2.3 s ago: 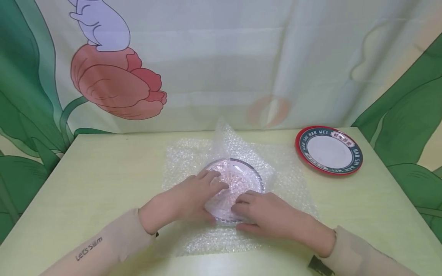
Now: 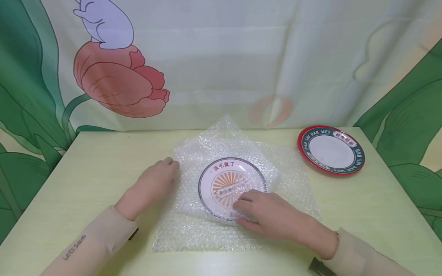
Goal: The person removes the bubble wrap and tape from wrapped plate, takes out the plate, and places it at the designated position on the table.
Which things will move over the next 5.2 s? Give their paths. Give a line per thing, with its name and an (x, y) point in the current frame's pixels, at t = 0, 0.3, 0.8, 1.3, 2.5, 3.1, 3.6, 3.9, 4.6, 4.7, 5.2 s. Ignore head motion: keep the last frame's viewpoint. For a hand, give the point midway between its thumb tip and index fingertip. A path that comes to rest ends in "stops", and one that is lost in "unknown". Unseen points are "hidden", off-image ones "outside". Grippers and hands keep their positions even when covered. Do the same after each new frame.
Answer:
left hand: (174, 170) (175, 170) (179, 168) (203, 175) (208, 179) (208, 179) (208, 180) (208, 180) (207, 177) (206, 179) (198, 188)
right hand: (230, 207) (230, 208) (230, 208) (229, 208) (241, 202) (264, 207) (267, 218) (258, 206) (253, 211) (252, 219) (245, 240)

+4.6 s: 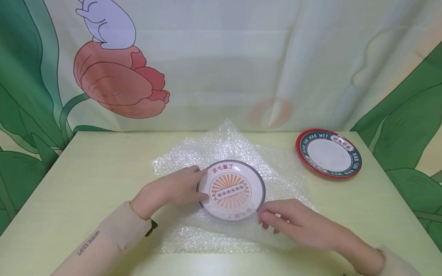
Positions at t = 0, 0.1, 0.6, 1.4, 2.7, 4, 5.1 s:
white plate with orange sunburst: (231, 192) (231, 192) (231, 192) (231, 191) (232, 191) (314, 147) (337, 151)
left hand: (206, 179) (205, 181) (197, 190) stops
right hand: (252, 213) (251, 221) (244, 243) (252, 181) (252, 175) (325, 152) (346, 157)

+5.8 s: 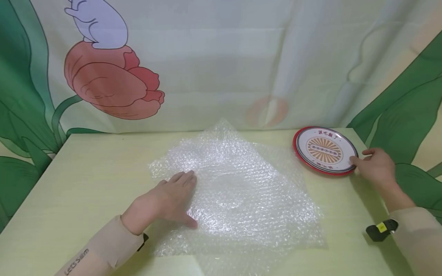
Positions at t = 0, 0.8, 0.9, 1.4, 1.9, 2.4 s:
clear bubble wrap sheet: (231, 194) (232, 194) (234, 191) (242, 187) (232, 184) hidden
right hand: (336, 153) (286, 191) (287, 184) (293, 151) (276, 142) unknown

